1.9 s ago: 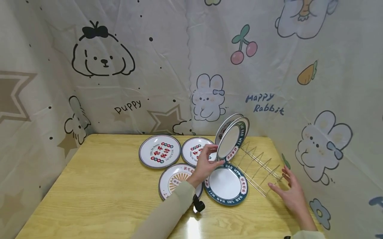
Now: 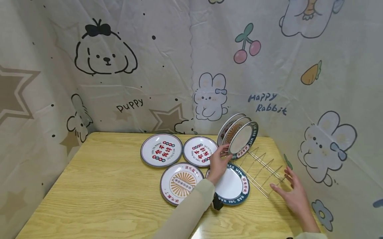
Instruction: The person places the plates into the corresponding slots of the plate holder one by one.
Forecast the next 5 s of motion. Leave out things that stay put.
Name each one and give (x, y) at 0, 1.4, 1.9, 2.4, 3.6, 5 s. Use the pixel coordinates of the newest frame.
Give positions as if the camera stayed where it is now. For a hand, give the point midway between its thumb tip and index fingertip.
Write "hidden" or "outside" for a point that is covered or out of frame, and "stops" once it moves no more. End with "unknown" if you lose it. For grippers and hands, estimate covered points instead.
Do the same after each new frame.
white plate with red characters: (162, 151) (162, 151) (162, 151) (162, 151) (161, 151) (156, 144)
left hand: (230, 149) (215, 149) (170, 137) (142, 144) (143, 152) (142, 150)

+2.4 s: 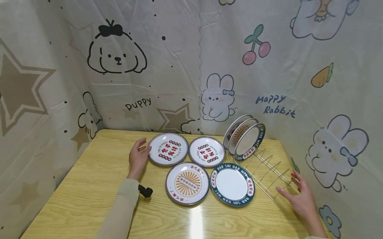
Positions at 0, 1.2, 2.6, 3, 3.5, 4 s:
white plate with red characters: (168, 149) (168, 150) (163, 143) (163, 140) (167, 140) (174, 141)
left hand: (149, 142) (150, 150) (149, 148) (149, 147) (153, 149) (162, 151)

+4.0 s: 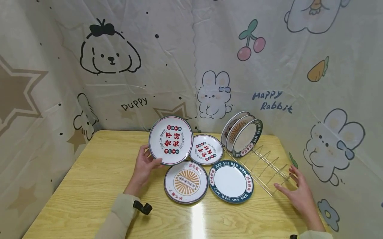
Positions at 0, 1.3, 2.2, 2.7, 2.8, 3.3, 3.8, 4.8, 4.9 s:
white plate with red characters: (171, 140) (197, 145) (226, 149) (235, 149) (237, 149) (244, 148) (247, 147) stops
left hand: (159, 151) (184, 156) (211, 159) (221, 158) (223, 158) (231, 157) (234, 154) stops

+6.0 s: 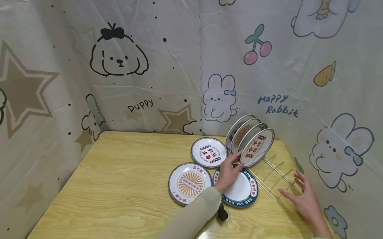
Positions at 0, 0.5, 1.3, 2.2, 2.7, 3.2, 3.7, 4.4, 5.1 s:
left hand: (242, 155) (243, 155) (243, 156) (229, 152) (185, 151) (166, 162) (172, 167) (173, 174) (171, 175)

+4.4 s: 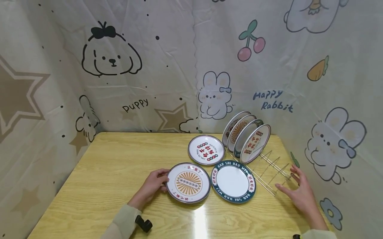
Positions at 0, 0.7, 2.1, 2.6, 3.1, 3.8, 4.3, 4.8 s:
white plate with orange sunburst: (188, 183) (186, 179) (192, 172) (200, 169) (215, 170) (230, 159) (242, 154) (247, 154)
left hand: (171, 173) (168, 175) (174, 172) (184, 169) (200, 170) (216, 162) (229, 159) (236, 161)

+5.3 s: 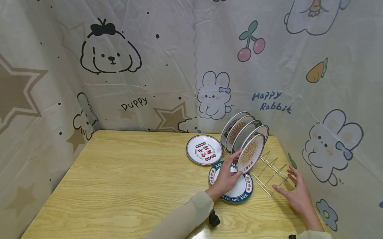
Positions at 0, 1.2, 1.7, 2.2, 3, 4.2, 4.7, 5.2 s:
white plate with orange sunburst: (251, 154) (255, 154) (257, 153) stops
left hand: (240, 161) (243, 159) (244, 158) (244, 157) (246, 157) (245, 159) (233, 163) (209, 168)

